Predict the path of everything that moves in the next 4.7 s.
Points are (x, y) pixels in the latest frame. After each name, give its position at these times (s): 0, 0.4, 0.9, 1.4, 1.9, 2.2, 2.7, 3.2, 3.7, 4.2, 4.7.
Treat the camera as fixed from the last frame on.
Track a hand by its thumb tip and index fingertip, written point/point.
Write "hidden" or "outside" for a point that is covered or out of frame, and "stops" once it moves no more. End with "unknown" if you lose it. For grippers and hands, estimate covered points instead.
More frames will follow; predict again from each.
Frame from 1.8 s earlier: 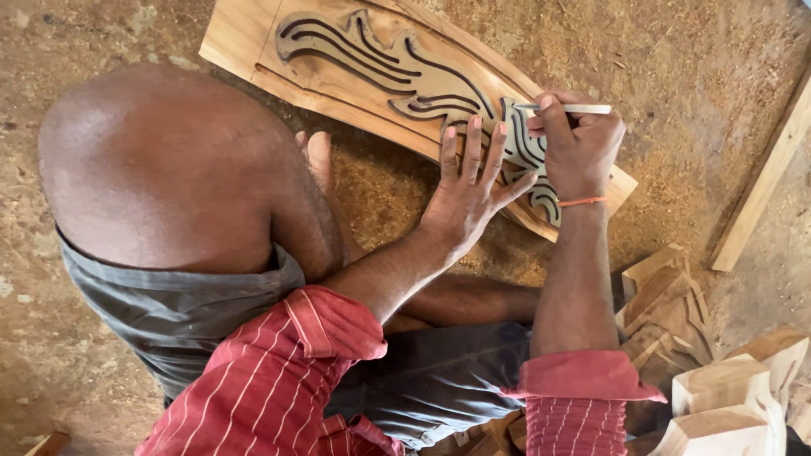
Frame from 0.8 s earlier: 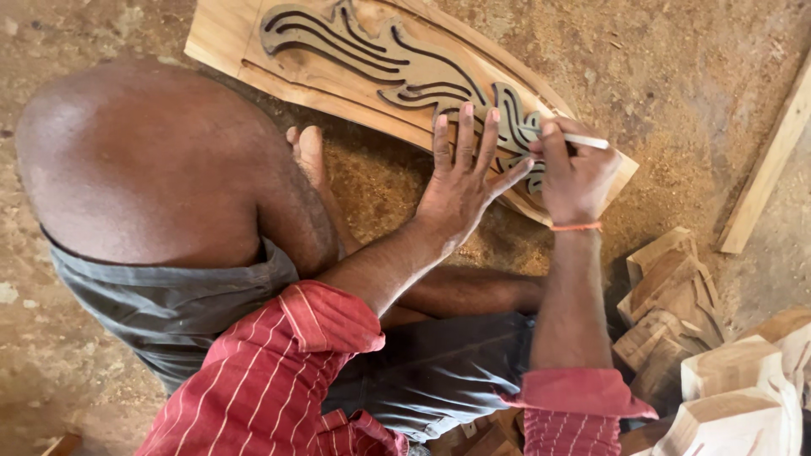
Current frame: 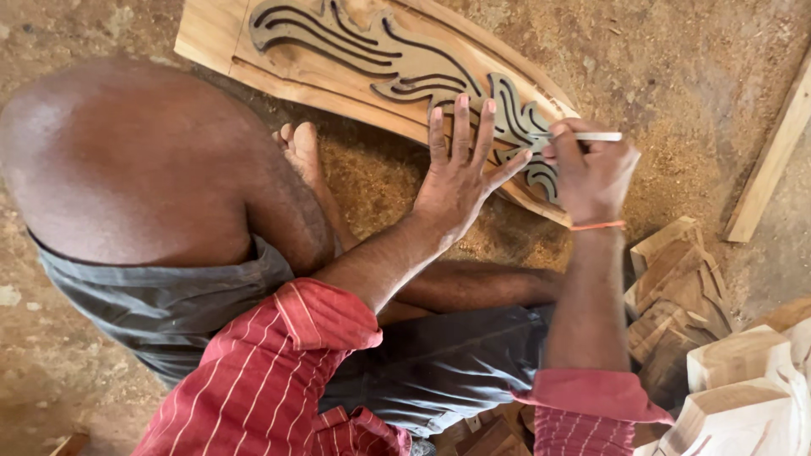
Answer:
white pen: (577, 136) (579, 132) (578, 126) (566, 129) (567, 138) (576, 134) (566, 141) (568, 138) (588, 171) (555, 154) (550, 149)
left hand: (473, 199)/(528, 154) (475, 199)/(530, 152) (476, 193)/(530, 152) (477, 186)/(532, 150) (479, 193)/(533, 152) (479, 189)/(535, 151) (478, 187)/(536, 151) (475, 187)/(535, 151) (470, 183)/(527, 150) (454, 179)/(511, 144) (463, 175)/(521, 146)
right hand: (567, 125)/(558, 126) (564, 121)/(557, 121) (563, 117)/(559, 121) (552, 124)/(550, 127) (557, 130)/(558, 131) (565, 125)/(563, 126) (556, 131)/(554, 129) (557, 125)/(555, 125) (573, 151)/(564, 148) (545, 138)/(541, 138) (541, 135)/(540, 133)

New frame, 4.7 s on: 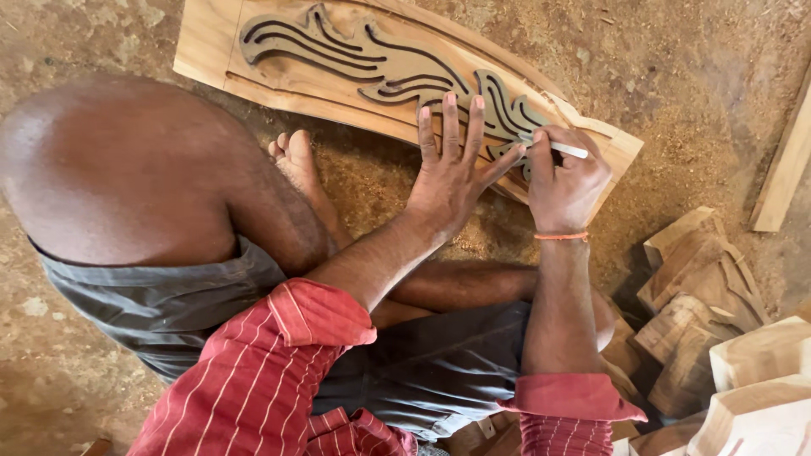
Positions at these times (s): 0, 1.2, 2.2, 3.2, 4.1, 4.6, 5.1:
white pen: (554, 146) (539, 115) (541, 107) (539, 110) (549, 99) (554, 103) (559, 126)
left hand: (468, 178)/(524, 146) (483, 189)/(522, 151) (489, 196)/(523, 155) (491, 192)/(525, 150) (490, 205)/(534, 154) (485, 200)/(535, 152) (481, 191)/(535, 150)
right hand: (543, 132)/(542, 130) (529, 100)/(528, 97) (531, 95)/(527, 93) (531, 92)/(525, 91) (534, 88)/(525, 89) (541, 88)/(532, 90) (545, 118)/(537, 117)

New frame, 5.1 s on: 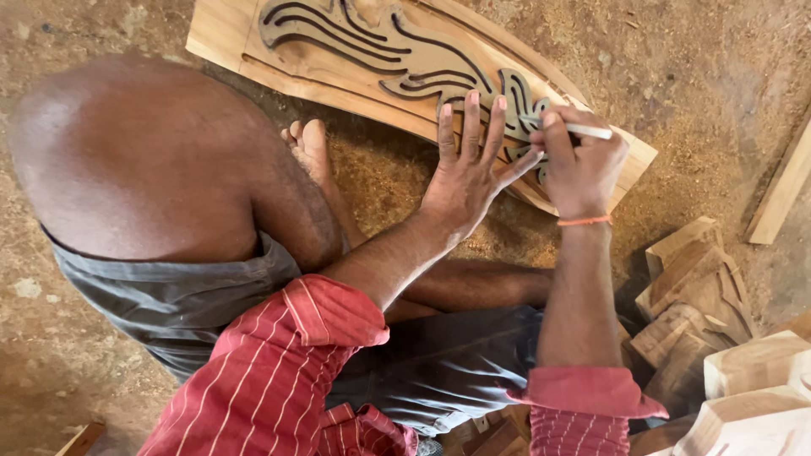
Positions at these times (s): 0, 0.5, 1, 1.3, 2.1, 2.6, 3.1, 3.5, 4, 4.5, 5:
white pen: (569, 127) (551, 128) (533, 136) (529, 137) (533, 126) (530, 123) (532, 125) (584, 138) (575, 128) (553, 125) (566, 162)
left hand: (485, 187)/(542, 150) (470, 184)/(527, 150) (448, 188)/(507, 150) (442, 192)/(497, 150) (423, 172)/(493, 144) (421, 175)/(490, 144) (413, 164)/(492, 139) (416, 181)/(484, 132) (398, 184)/(451, 114) (397, 164)/(431, 76) (430, 189)/(475, 121)
right hand: (556, 118)/(547, 116) (537, 118)/(531, 116) (519, 129)/(515, 122) (515, 129)/(512, 125) (523, 120)/(518, 120) (517, 119)/(513, 119) (526, 118)/(516, 122) (573, 118)/(564, 121) (568, 112)/(563, 107) (547, 110)/(536, 108) (556, 145)/(547, 140)

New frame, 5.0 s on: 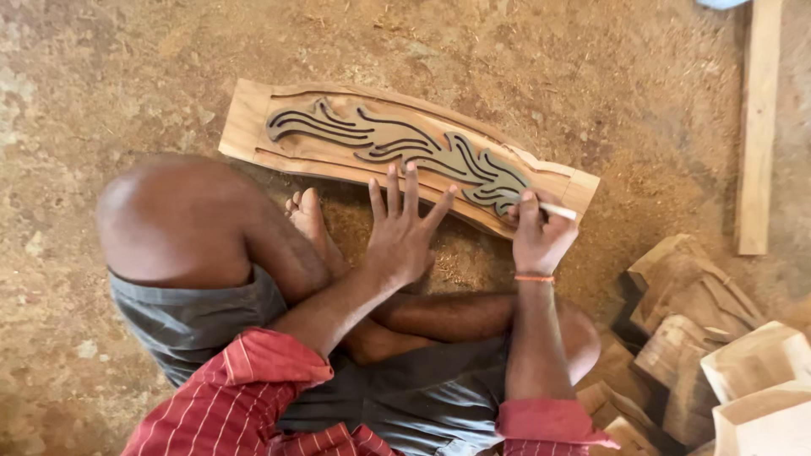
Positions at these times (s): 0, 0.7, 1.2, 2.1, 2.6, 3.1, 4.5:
white pen: (544, 206) (513, 256) (539, 224) (528, 199) (512, 194) (501, 190) (475, 176)
left hand: (427, 247)/(454, 183) (445, 141)/(435, 81) (468, 156)/(441, 107) (472, 163)/(443, 108) (472, 165)/(440, 115) (473, 164)/(442, 114) (479, 161)/(448, 114)
right hand: (531, 194)/(523, 191) (507, 245)/(501, 242) (526, 210)/(513, 210) (516, 188)/(515, 187) (500, 179)/(498, 181) (489, 173)/(486, 174) (462, 167)/(460, 170)

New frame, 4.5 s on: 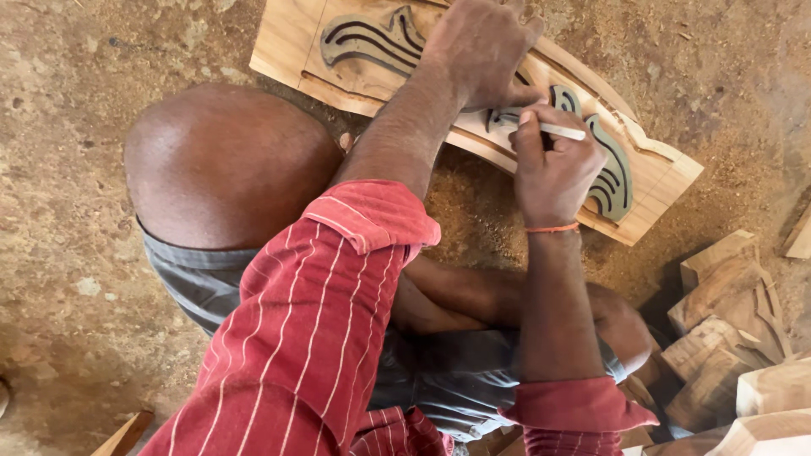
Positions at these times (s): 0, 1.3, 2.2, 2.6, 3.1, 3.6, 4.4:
white pen: (544, 127) (553, 119) (549, 116) (540, 105) (536, 98) (543, 105) (532, 100)
left hand: (546, 103)/(521, 31) (546, 103)/(522, 27) (545, 104)/(528, 19) (543, 97)/(523, 23) (514, 88)/(528, 18) (527, 94)/(529, 20) (543, 108)/(518, 28)
right hand: (531, 113)/(526, 115) (532, 105)/(526, 107) (532, 101)/(527, 101) (528, 95)/(518, 98) (517, 91)/(510, 100) (531, 93)/(523, 94) (518, 90)/(515, 96)

